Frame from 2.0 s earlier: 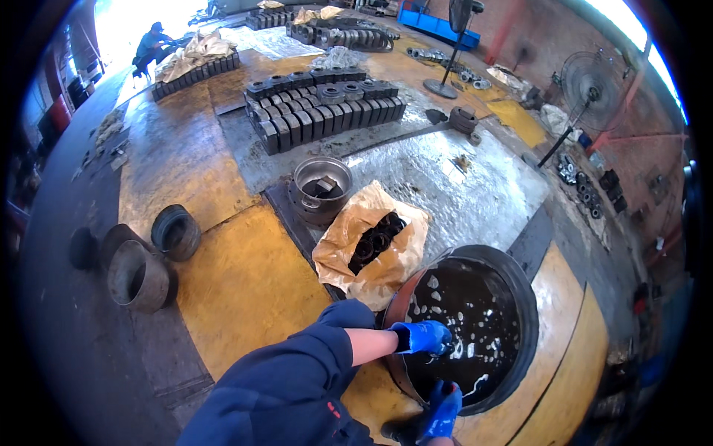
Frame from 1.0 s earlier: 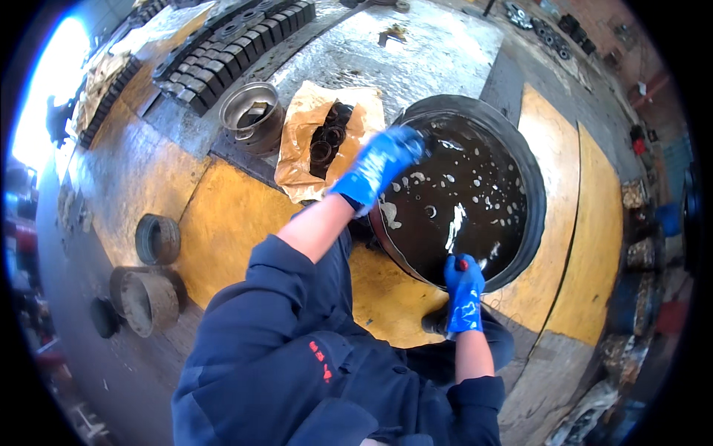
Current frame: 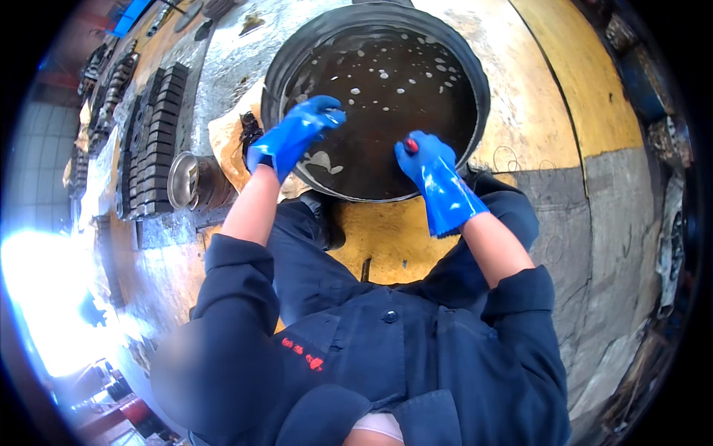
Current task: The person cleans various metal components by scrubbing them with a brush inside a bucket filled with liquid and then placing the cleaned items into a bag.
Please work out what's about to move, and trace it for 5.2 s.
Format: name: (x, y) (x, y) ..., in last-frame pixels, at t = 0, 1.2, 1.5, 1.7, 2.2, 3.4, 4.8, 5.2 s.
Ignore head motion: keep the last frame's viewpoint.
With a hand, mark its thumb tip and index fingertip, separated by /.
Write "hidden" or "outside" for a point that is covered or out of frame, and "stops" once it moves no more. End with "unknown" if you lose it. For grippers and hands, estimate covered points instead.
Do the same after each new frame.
red-tipped paintbrush: (410, 146) (420, 70) (448, 60) (462, 57) (454, 56) (416, 69) (396, 132) (371, 182)
left hand: (342, 117)/(339, 106) (413, 166)/(414, 152) (422, 138)/(420, 124) (437, 127)/(436, 115) (430, 156)/(431, 147) (395, 166)/(388, 157) (348, 119)/(353, 114) (349, 124)/(353, 121)
right hand: (400, 146)/(408, 145) (415, 78)/(414, 81) (435, 61)/(434, 66) (448, 52)/(445, 61) (439, 53)/(434, 62) (411, 74)/(410, 79) (386, 140)/(393, 135) (373, 186)/(380, 176)

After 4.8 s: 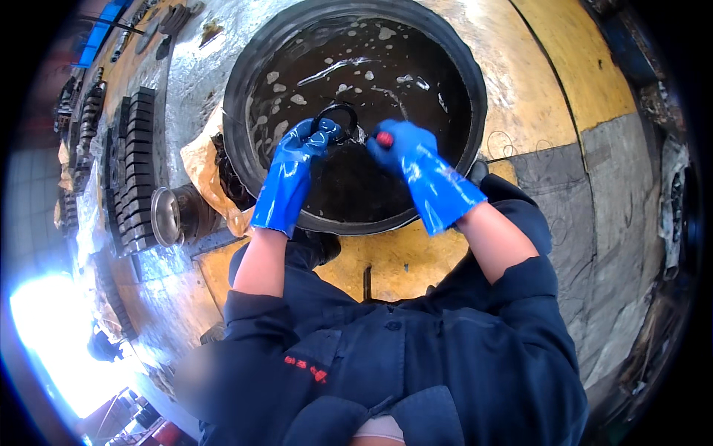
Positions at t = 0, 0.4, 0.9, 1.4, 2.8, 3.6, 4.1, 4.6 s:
red-tipped paintbrush: (382, 139) (361, 204) (330, 206) (330, 206) (330, 206) (334, 148) (378, 99) (354, 124)
black metal ring: (335, 124) (339, 135) (364, 143) (361, 144) (261, 116) (269, 114) (323, 133) (335, 139)
left hand: (325, 134)/(330, 125) (327, 140)/(331, 134) (352, 146)/(357, 134) (345, 147)/(347, 134) (253, 124)/(261, 115) (267, 112)/(276, 110) (321, 137)/(334, 132) (336, 141)/(345, 131)
right hand: (371, 149)/(379, 141) (364, 209)/(369, 192) (360, 117)/(370, 124) (366, 111)/(369, 117) (349, 165)/(361, 143) (357, 150)/(369, 141) (379, 109)/(378, 102) (347, 132)/(347, 120)

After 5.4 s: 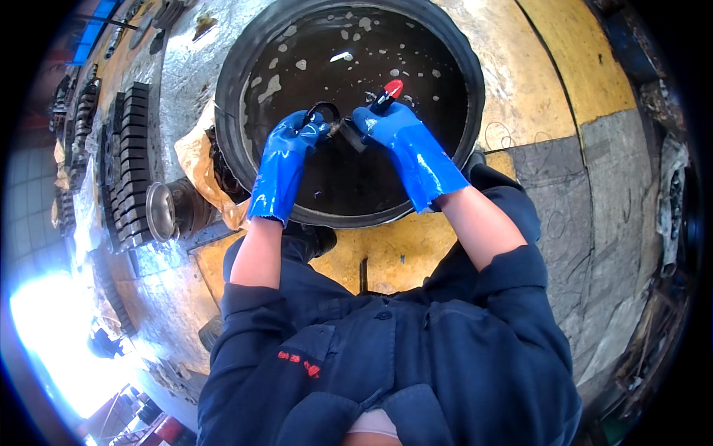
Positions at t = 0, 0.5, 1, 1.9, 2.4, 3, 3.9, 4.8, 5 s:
red-tipped paintbrush: (370, 113) (352, 112) (373, 118) (358, 147) (354, 117) (353, 115) (350, 130) (377, 103) (371, 111)
black metal ring: (323, 120) (323, 128) (322, 119) (343, 148) (325, 131) (321, 127) stops
left hand: (318, 125)/(318, 118) (315, 129)/(322, 124) (319, 124)/(319, 115) (339, 153)/(349, 136) (315, 130)/(324, 124) (313, 123)/(318, 118) (316, 119)/(321, 116) stops
right hand: (354, 112)/(360, 121) (345, 122)/(343, 107) (355, 118)/(360, 126) (367, 149)/(366, 142) (343, 120)/(339, 110) (339, 113)/(334, 103) (333, 138)/(334, 129) (364, 105)/(363, 111) (358, 110)/(359, 116)

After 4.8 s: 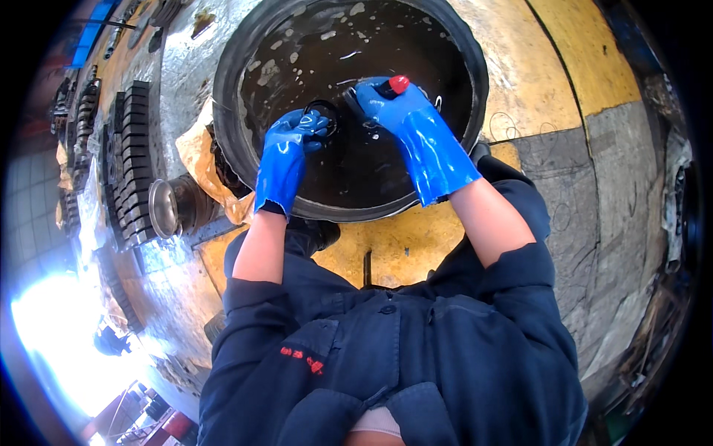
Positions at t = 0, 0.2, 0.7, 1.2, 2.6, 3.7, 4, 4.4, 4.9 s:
red-tipped paintbrush: (374, 94) (368, 102) (376, 113) (356, 138) (344, 109) (366, 113) (361, 129) (378, 93) (352, 115)
black metal ring: (321, 118) (320, 115) (315, 102) (335, 129) (312, 121) (332, 100) (341, 128) (325, 122) (320, 116)
left hand: (314, 114)/(317, 113) (316, 115)/(316, 110) (299, 106)/(307, 99) (324, 111)/(335, 120) (317, 122)/(323, 116) (318, 112)/(326, 105) (337, 128)/(341, 107) (318, 119)/(321, 119) (314, 117)/(312, 114)
right hand: (363, 97)/(361, 102) (356, 101)/(358, 108) (352, 109)/(360, 119) (360, 130)/(360, 124) (326, 109)/(319, 103) (342, 112)/(349, 120) (368, 135)/(369, 129) (357, 96)/(360, 96) (339, 117)/(341, 112)

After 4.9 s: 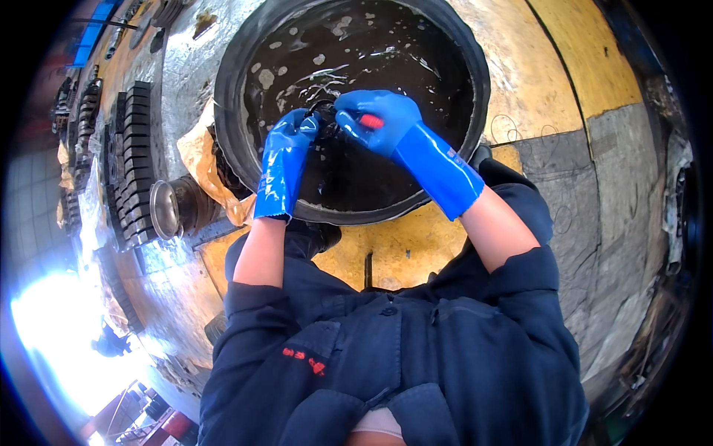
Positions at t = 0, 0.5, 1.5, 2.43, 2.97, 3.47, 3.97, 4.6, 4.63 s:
red-tipped paintbrush: (354, 117) (363, 117) (359, 120) (395, 87) (397, 82) (386, 92) (386, 95) (391, 117) (390, 118)
black metal ring: (323, 118) (335, 117) (319, 123) (329, 102) (305, 90) (291, 111) (190, 151) hidden hidden
left hand: (317, 119)/(315, 116) (325, 121)/(326, 114) (306, 124)/(314, 119) (319, 110)/(324, 102) (293, 90)/(304, 87) (289, 103)/(294, 102) (188, 152)/(190, 148) (252, 175)/(248, 169) (257, 173)/(250, 168)
right hand: (342, 119)/(344, 115) (353, 108)/(348, 116) (345, 119)/(353, 118) (393, 69)/(390, 79) (375, 74)/(378, 77) (366, 89)/(373, 87) (367, 93)/(372, 92) (373, 120)/(376, 112) (375, 121)/(377, 112)

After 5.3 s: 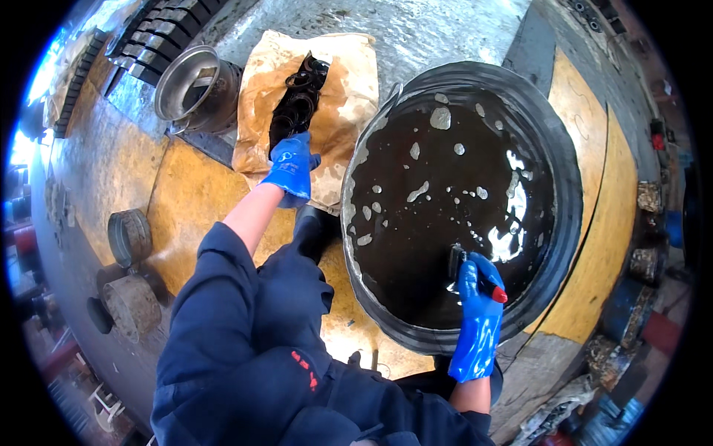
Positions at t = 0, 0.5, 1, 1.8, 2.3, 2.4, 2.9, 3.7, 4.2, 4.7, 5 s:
red-tipped paintbrush: (477, 280) (481, 280) (479, 278) (478, 279) (475, 284) (476, 288) (474, 284) (528, 280) (545, 287) (545, 278) (543, 277)
oil-stained brown paper bag: (306, 111) (307, 115) (305, 110) (307, 113) (307, 113) (307, 113) (308, 110) (312, 136) stops
left hand: (317, 158)/(306, 132) (313, 145)/(309, 138) (342, 132)/(341, 126) (341, 142)/(333, 120) (308, 96)/(302, 73) (314, 101)/(309, 80) (348, 130)/(353, 120) (438, 187)/(433, 154) (427, 244)/(433, 221) (413, 278)/(419, 255) (408, 268)/(414, 251)
right hand: (466, 266)/(472, 258) (474, 265)/(474, 257) (469, 263)/(468, 256) (469, 267)/(468, 260) (465, 272)/(465, 265) (466, 274)/(466, 266) (466, 269)/(467, 261) (530, 272)/(520, 264) (547, 286)/(535, 280) (545, 281)/(534, 270) (542, 282)/(532, 270)

